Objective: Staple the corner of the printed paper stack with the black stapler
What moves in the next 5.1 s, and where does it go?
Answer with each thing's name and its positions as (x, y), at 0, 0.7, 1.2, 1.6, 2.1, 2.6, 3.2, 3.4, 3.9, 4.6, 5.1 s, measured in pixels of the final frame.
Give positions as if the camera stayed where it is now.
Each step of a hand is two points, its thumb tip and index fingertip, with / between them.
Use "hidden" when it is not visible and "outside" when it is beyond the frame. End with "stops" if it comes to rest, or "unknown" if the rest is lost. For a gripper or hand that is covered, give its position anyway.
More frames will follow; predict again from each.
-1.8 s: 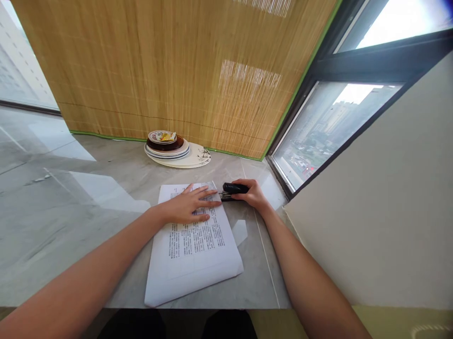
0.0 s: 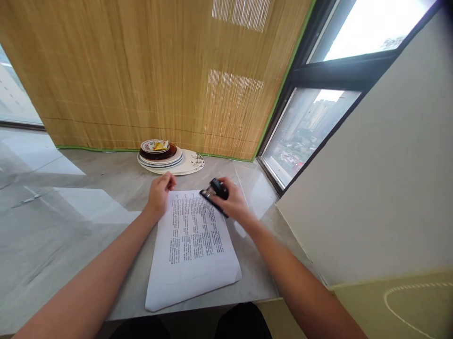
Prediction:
black stapler: (216, 194) (225, 223) (225, 223) (225, 223) (200, 222) (201, 221) (203, 223) (203, 228) (209, 225) stops
printed paper stack: (194, 245) (219, 239) (162, 250) (191, 250) (196, 264) stops
left hand: (172, 172)/(174, 184) (163, 171)/(157, 186) (119, 172)/(119, 191) (159, 174)/(148, 190) (189, 199)/(196, 196) (175, 222)/(184, 212) (172, 246)/(180, 229) (164, 246)/(173, 239) unknown
right hand: (210, 196)/(213, 184) (224, 193)/(227, 187) (150, 202)/(148, 195) (188, 204)/(181, 196) (197, 234)/(199, 221) (208, 235)/(204, 214) (215, 240)/(220, 233) (215, 240)/(222, 235) (215, 242)/(222, 232) stops

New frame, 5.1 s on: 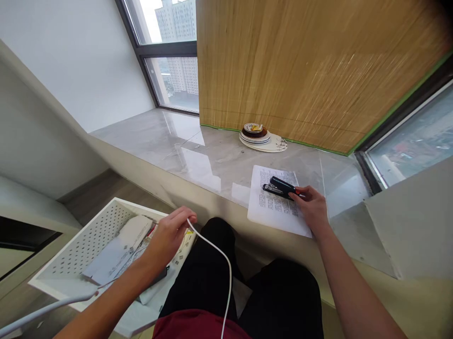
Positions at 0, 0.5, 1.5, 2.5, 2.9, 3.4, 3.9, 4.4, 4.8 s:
black stapler: (281, 188) (281, 188) (279, 187) (266, 184) (276, 185) (279, 183) (277, 189) stops
white cable: (228, 261) (222, 298) hidden hidden hidden hidden hidden hidden hidden
left hand: (191, 220)/(197, 224) (217, 286)/(231, 292) (261, 195)/(259, 174) (248, 176)/(250, 170) (263, 176)/(255, 174) (277, 184)/(271, 182) (237, 171)/(236, 166) (234, 171)/(233, 166) (234, 157)/(233, 154)
right hand: (289, 193)/(295, 192) (289, 192)/(294, 191) (290, 192)/(290, 188) (279, 191)/(271, 182) (273, 188)/(280, 179) (269, 190)/(267, 186) (315, 179)/(313, 178) (318, 178)/(311, 177) (307, 186)/(301, 186)

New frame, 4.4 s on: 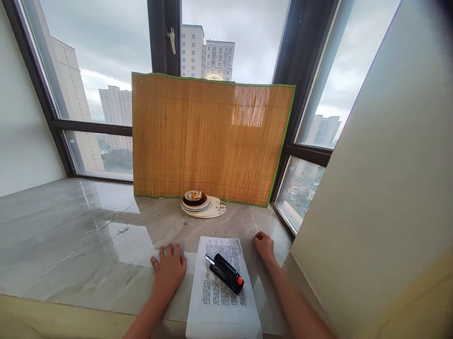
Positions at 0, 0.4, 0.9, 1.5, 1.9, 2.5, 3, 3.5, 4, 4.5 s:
black stapler: (227, 273) (227, 273) (227, 273) (227, 273) (222, 270) (223, 271) (224, 272) (229, 275) (233, 272) (264, 261)
left hand: (178, 256)/(177, 247) (178, 235)/(176, 230) unknown
right hand: (257, 239)/(253, 239) (252, 252)/(248, 252) (251, 251)/(247, 251) (243, 257)/(239, 257) (226, 281)/(221, 263) (228, 280)/(224, 261) (228, 279)/(224, 261) (230, 281)/(228, 265) (235, 275)/(232, 261) (266, 262)/(261, 250)

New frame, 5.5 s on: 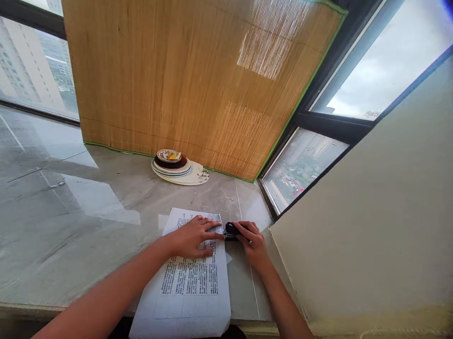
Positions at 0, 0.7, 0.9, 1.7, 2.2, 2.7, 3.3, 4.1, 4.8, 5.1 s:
black stapler: (234, 232) (233, 230) (233, 230) (230, 231) (243, 223) (246, 223) (198, 245) (143, 238) stops
printed paper stack: (189, 268) (189, 268) (189, 268) (189, 268) (189, 268) (189, 268) (189, 268) (212, 257) (122, 257) (128, 259)
left hand: (212, 255)/(226, 241) (214, 260)/(228, 245) (214, 260)/(229, 246) (214, 259)/(228, 246) (213, 258)/(226, 237) (211, 254)/(218, 238) (113, 212)/(115, 203) (92, 221)/(102, 210) (90, 222)/(102, 211) (88, 220)/(103, 211)
right hand: (239, 233)/(232, 222) (238, 233)/(229, 223) (238, 232)/(228, 224) (240, 238)/(224, 225) (248, 226)/(243, 212) (245, 225)/(246, 212) (202, 252)/(204, 240) (222, 213)/(221, 206) (145, 202)/(150, 191) (157, 206)/(159, 195)

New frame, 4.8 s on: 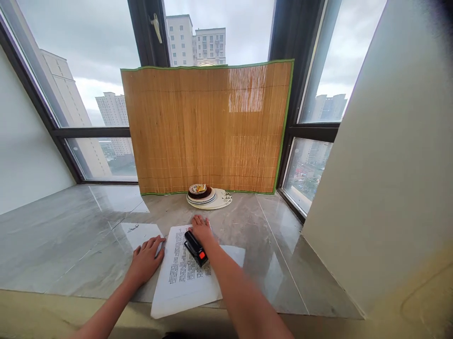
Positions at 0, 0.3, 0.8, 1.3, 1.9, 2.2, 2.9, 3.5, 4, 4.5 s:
black stapler: (196, 249) (196, 249) (196, 249) (227, 254) (228, 254) (227, 255) (224, 251) (223, 247) (217, 253) (226, 241)
printed paper stack: (187, 268) (192, 268) (223, 280) stops
left hand: (160, 248)/(164, 240) (159, 247)/(165, 240) (193, 263)/(199, 251) (202, 261)/(202, 250) (206, 263)/(204, 247) (206, 264)/(204, 248) (207, 264)/(203, 243) unknown
right hand: (191, 228)/(191, 219) (199, 230)/(198, 220) (225, 228)/(220, 226) (241, 262)/(235, 244) (239, 259)/(239, 250) (239, 260)/(240, 251) (237, 251)/(239, 245) (230, 256)/(230, 240) (222, 258)/(216, 259) (237, 250)/(230, 243)

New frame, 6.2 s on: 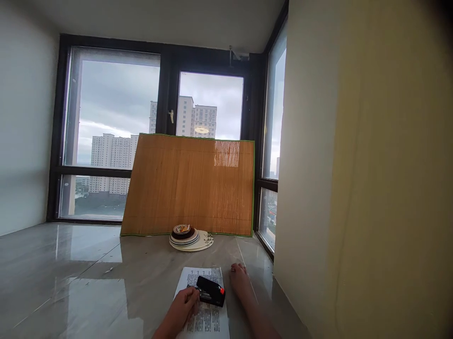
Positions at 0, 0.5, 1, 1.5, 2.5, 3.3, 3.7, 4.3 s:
left hand: (200, 288)/(197, 303) (185, 277)/(183, 294) (171, 266)/(176, 259) (168, 281)/(171, 281) (188, 277)/(191, 276) (195, 290)/(194, 278) (195, 291)/(194, 290) (195, 295)/(194, 279)
right hand: (236, 273)/(230, 269) (235, 284)/(232, 285) (235, 284)/(232, 288) (233, 280)/(231, 278) (209, 300)/(207, 279) (210, 299)/(207, 281) stops

